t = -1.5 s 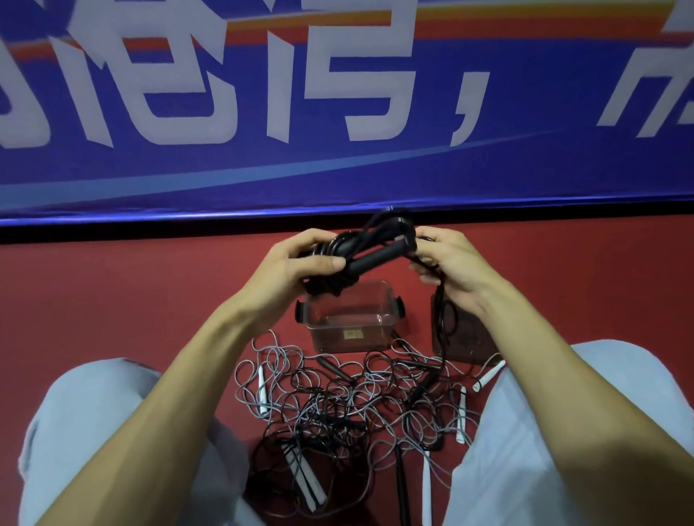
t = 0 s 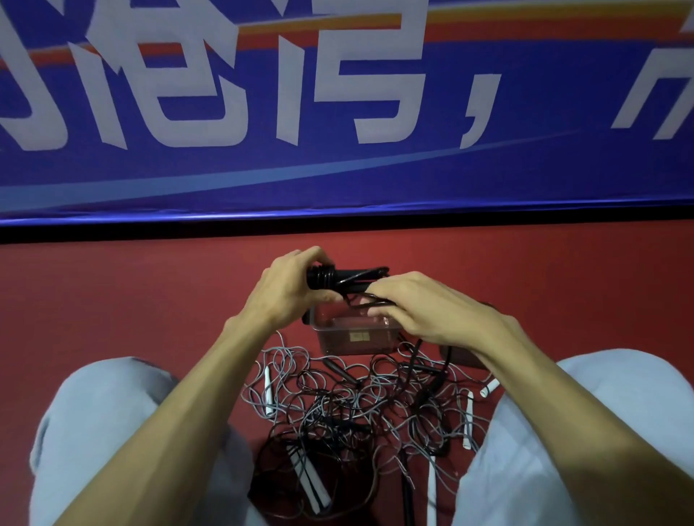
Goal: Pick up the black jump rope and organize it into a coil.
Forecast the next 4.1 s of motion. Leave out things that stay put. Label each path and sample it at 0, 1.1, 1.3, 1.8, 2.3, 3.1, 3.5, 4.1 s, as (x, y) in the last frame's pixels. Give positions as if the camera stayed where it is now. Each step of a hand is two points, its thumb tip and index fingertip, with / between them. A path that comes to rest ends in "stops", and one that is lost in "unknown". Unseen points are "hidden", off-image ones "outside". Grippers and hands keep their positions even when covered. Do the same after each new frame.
black jump rope: (345, 280) (365, 326) (364, 295) (331, 253) (311, 248) (377, 321) (367, 279) (342, 272)
left hand: (344, 300)/(332, 268) (364, 336)/(367, 307) (356, 302)/(367, 289) (327, 241)/(345, 227) (319, 247)/(305, 233) (395, 354)/(377, 321) (367, 286)/(375, 284) (341, 272)/(348, 269)
right hand: (366, 309)/(383, 318) (380, 295)/(406, 290) (398, 282)/(399, 292) (371, 306)/(373, 303) (375, 291)/(370, 289) (370, 282)/(389, 281) (399, 253)/(398, 275) (390, 309)/(395, 316)

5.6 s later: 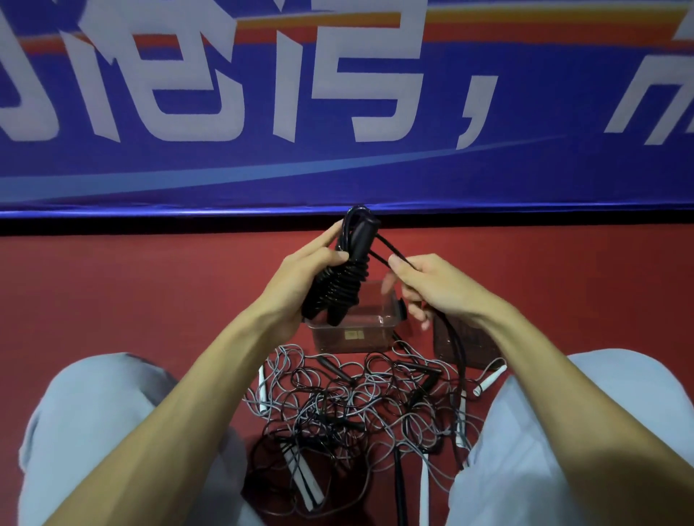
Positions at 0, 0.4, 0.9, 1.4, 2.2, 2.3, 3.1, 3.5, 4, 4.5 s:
black jump rope: (345, 273) (357, 283) (348, 284) (368, 309) (345, 286) (344, 283) (330, 265) (365, 327) (368, 313) (354, 292)
left hand: (346, 260)/(360, 228) (361, 269)/(369, 243) (352, 295)/(349, 268) (369, 330)/(374, 295) (352, 271)/(368, 267) (350, 263)/(365, 248) (341, 268)/(335, 244) (363, 343)/(372, 335) (384, 326)/(389, 314) (365, 267)/(373, 246)
right hand: (385, 260)/(383, 293) (384, 303)/(399, 330) (380, 318)/(389, 320) (378, 272)/(385, 290) (381, 264)/(370, 281) (379, 268)/(376, 287) (387, 304)/(393, 315) (363, 301)/(358, 299) (374, 276)/(392, 298) (387, 265)/(394, 298)

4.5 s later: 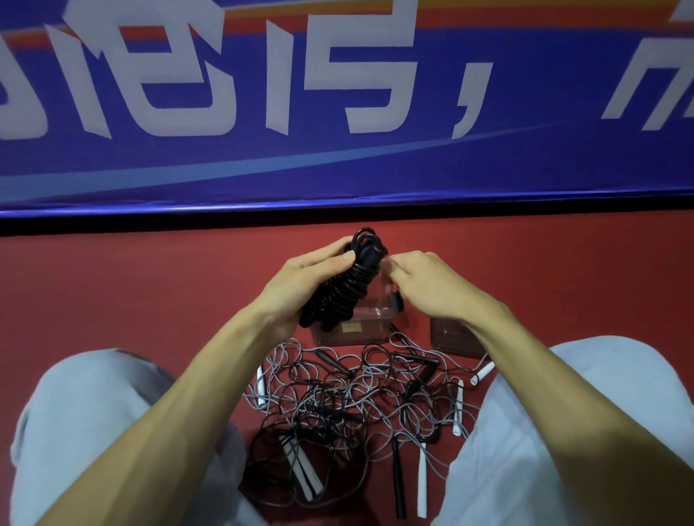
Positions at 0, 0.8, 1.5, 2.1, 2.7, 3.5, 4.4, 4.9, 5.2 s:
black jump rope: (345, 284) (297, 268) (317, 284) (325, 283) (342, 295) (340, 280) (344, 277) (337, 266) (334, 269)
left hand: (355, 258)/(363, 237) (307, 226)/(320, 232) (337, 250)/(346, 252) (344, 255)/(348, 247) (362, 258)/(373, 251) (360, 264)/(368, 235) (362, 272)/(364, 238) (352, 273)/(350, 239) (352, 274)/(349, 241)
right hand: (378, 256)/(385, 289) (369, 285)/(336, 260) (380, 230)/(378, 226) (358, 249)/(361, 236) (367, 247)/(373, 246) (372, 253)/(373, 250) (377, 251)/(375, 248) (369, 264)/(368, 251) (360, 270)/(361, 262)

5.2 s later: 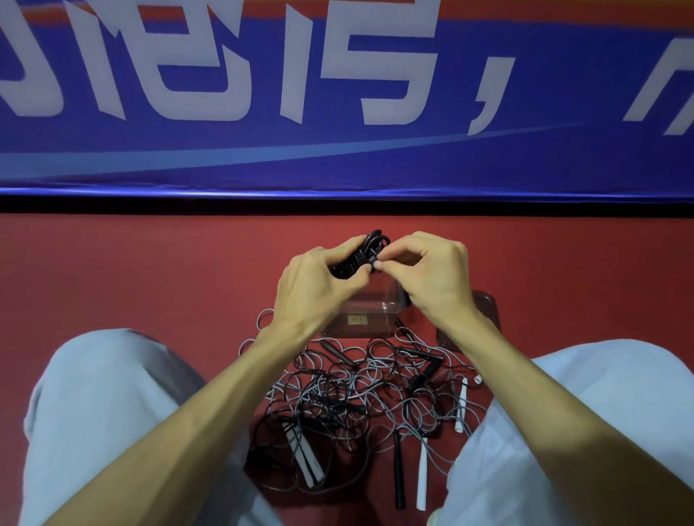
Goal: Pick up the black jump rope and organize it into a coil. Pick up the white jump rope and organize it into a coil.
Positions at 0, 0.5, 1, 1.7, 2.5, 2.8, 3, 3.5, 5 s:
black jump rope: (358, 257) (368, 284) (372, 292) (294, 260) (223, 349) (211, 363) (209, 358) (204, 362) hidden
white jump rope with grey cord: (276, 387) (276, 387) (276, 387) (276, 387) (276, 387) (239, 338) (237, 328) (252, 252) (337, 226)
left hand: (369, 265)/(367, 231) (374, 288)/(381, 250) (371, 300)/(377, 268) (302, 284)/(300, 230) (223, 357)/(224, 359) (213, 373)/(201, 374) (203, 364)/(191, 360) (276, 288)/(280, 279) (345, 237)/(349, 248)
right hand: (376, 262)/(378, 254) (382, 275)/(383, 252) (401, 255)/(394, 262) (348, 215)/(345, 217) (269, 338)/(260, 337) (259, 359)/(271, 356) (261, 349)/(273, 349) (289, 280)/(297, 266) (426, 216)/(417, 212)

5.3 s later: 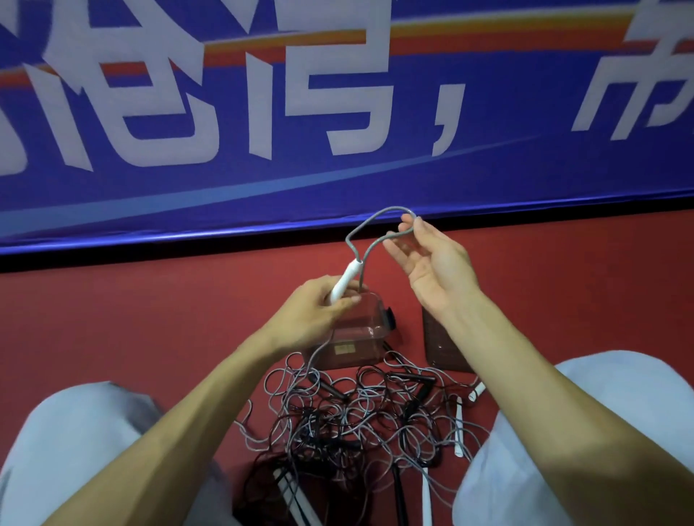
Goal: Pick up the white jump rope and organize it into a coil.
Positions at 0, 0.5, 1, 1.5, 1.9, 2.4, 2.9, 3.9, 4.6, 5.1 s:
white jump rope with grey cord: (339, 287) (293, 279) (272, 260) (309, 284) (322, 293) (274, 264) (269, 267) (296, 283) (262, 257) (322, 300)
left hand: (358, 295)/(365, 293) (313, 260)/(316, 268) (280, 227)/(288, 229) (321, 298)/(332, 291) (350, 296)/(342, 313) (289, 234)/(298, 233) (278, 235)/(292, 239) (316, 260)/(321, 262) (270, 225)/(282, 223) (350, 294)/(356, 290)
right hand: (410, 222)/(400, 219) (371, 256)/(372, 242) (324, 298)/(324, 293) (370, 237)/(365, 226) (403, 214)/(400, 211) (345, 282)/(332, 274) (344, 278)/(334, 268) (358, 251)/(354, 251) (342, 280)/(341, 278) (378, 207)/(384, 208)

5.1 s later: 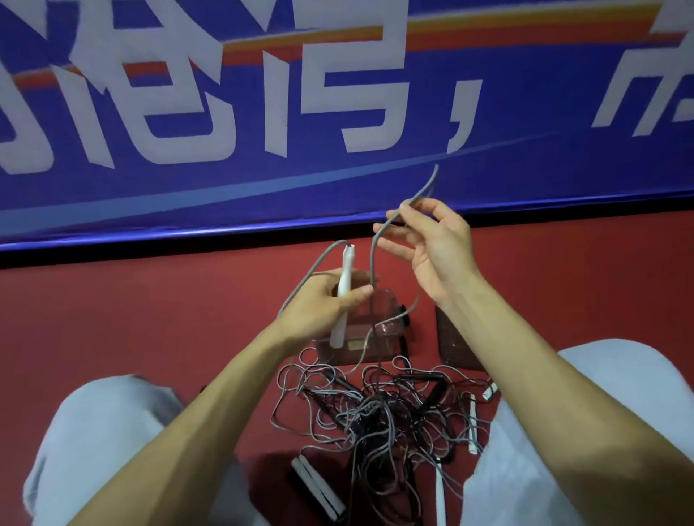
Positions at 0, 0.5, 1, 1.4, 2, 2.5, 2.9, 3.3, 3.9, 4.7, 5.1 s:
white jump rope with grey cord: (344, 295) (327, 280) (285, 251) (305, 269) (328, 283) (287, 248) (285, 244) (336, 292) (300, 258) (278, 249) (331, 298)
left hand: (370, 290)/(376, 286) (347, 259)/(348, 262) (282, 217)/(289, 217) (316, 240)/(326, 244) (346, 262)/(350, 265) (282, 212)/(294, 211) (279, 211)/(301, 211) (359, 276)/(368, 278) (313, 231)/(318, 234) (278, 215)/(284, 217) (354, 294)/(360, 289)
right hand: (399, 205)/(405, 205) (384, 239)/(378, 242) (353, 314)/(346, 314) (376, 255)/(361, 252) (399, 214)/(388, 221) (348, 315)/(338, 308) (369, 269)/(357, 264) (389, 215)/(393, 204) (377, 259)/(368, 261) (350, 312)/(343, 306) (362, 252)/(360, 242)

